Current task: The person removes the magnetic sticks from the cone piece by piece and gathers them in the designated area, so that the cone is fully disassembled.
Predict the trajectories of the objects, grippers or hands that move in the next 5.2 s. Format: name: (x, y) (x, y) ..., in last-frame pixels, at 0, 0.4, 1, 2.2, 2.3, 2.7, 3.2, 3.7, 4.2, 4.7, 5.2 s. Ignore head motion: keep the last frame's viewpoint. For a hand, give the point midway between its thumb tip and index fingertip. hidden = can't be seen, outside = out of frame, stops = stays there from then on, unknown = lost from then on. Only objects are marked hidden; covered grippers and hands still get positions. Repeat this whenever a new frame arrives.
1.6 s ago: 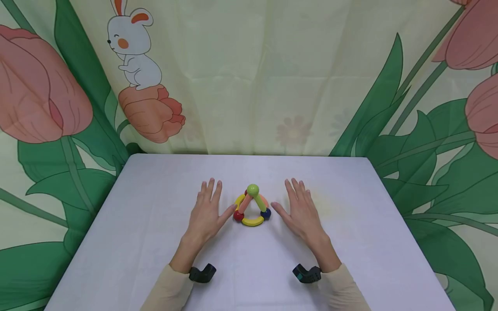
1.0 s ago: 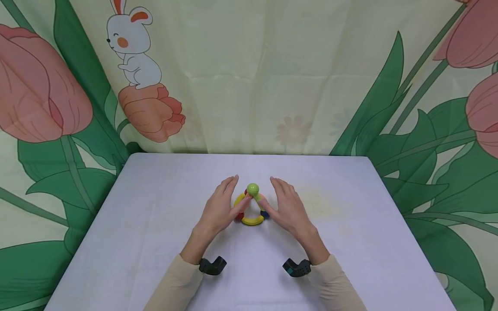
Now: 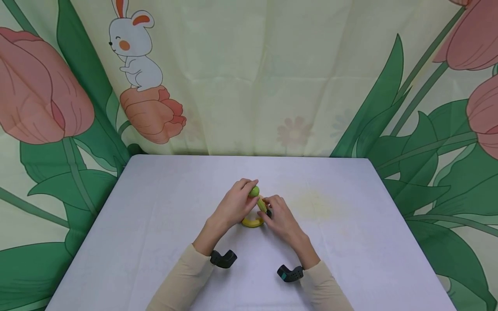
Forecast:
green magnetic ball: (254, 191) (254, 191) (254, 191) (252, 191) (252, 191) (251, 189) (248, 188) (238, 182) (218, 182) (211, 183) (210, 183)
left hand: (260, 190) (260, 192) (259, 193) (259, 193) (259, 193) (258, 192) (256, 189) (245, 183) (222, 181) (215, 183) (213, 183)

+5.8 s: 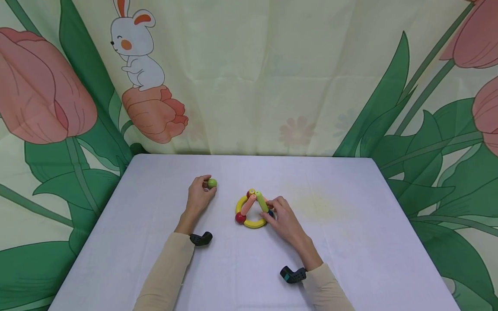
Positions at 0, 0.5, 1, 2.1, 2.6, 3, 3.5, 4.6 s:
pink straight magnetic stick: (247, 205) (247, 205) (247, 205) (247, 205) (247, 205) (247, 205) (247, 204) (235, 206)
left hand: (215, 183) (214, 183) (214, 184) (215, 182) (214, 181) (227, 181) (252, 197) (246, 202)
right hand: (265, 211) (265, 210) (265, 211) (266, 210) (266, 209) (265, 204) (261, 198) (264, 199)

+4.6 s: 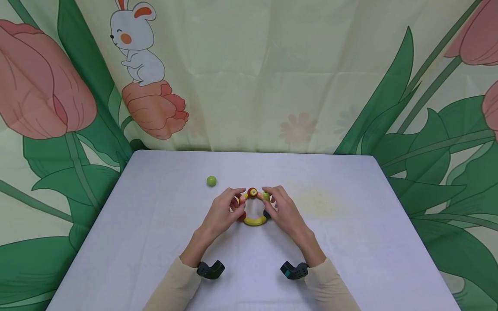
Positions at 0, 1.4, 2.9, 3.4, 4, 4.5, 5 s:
light green magnetic stick: (268, 200) (285, 226) (283, 221) stops
yellow straight magnetic stick: (253, 193) (253, 193) (252, 206) stops
pink straight magnetic stick: (236, 204) (220, 225) (216, 227) hidden hidden hidden hidden
left hand: (247, 200) (218, 229) (259, 219) (250, 220) (243, 216) stops
right hand: (265, 197) (289, 228) (277, 219) (274, 217) (274, 217) (274, 217) (278, 216)

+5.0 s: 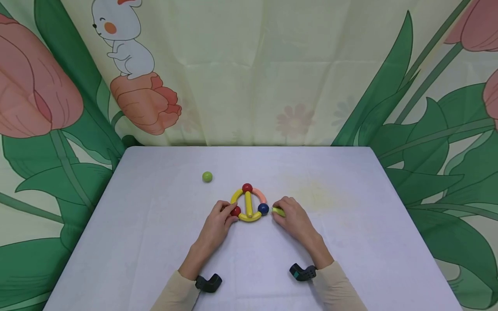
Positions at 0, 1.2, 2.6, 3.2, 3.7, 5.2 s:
light green magnetic stick: (283, 214) (286, 211) (289, 166) stops
right hand: (276, 211) (284, 211) (290, 166) (290, 161) (288, 157) (250, 201)

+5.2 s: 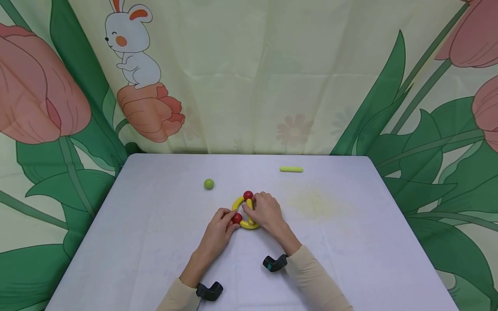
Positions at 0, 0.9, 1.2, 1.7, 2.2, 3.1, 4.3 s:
yellow straight magnetic stick: (251, 211) (251, 209) (249, 210) (249, 212) (249, 213) (258, 202) (278, 191)
pink straight magnetic stick: hidden (233, 246) (250, 254) (258, 254) stops
left hand: (240, 220) (237, 213) (239, 208) stops
right hand: (251, 207) (248, 208) (246, 211) (245, 213) (247, 214) (256, 204) (276, 192)

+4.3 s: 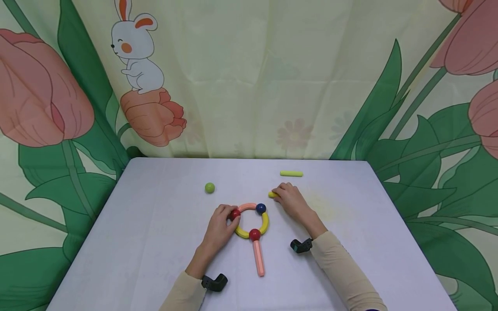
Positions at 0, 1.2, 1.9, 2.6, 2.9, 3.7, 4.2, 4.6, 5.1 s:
yellow straight magnetic stick: (279, 195) (289, 182) (289, 177) stops
pink straight magnetic stick: (258, 257) (258, 257) (258, 257) (258, 257) (258, 257) (259, 257) (267, 245) (269, 235) (270, 232)
left hand: (241, 214) (241, 213) (241, 213) (241, 213) (241, 214) (241, 214) (237, 222) (237, 231) (240, 234)
right hand: (276, 196) (289, 182) (292, 176) (288, 185) (284, 198) (259, 249) (265, 242) (267, 236) (268, 233)

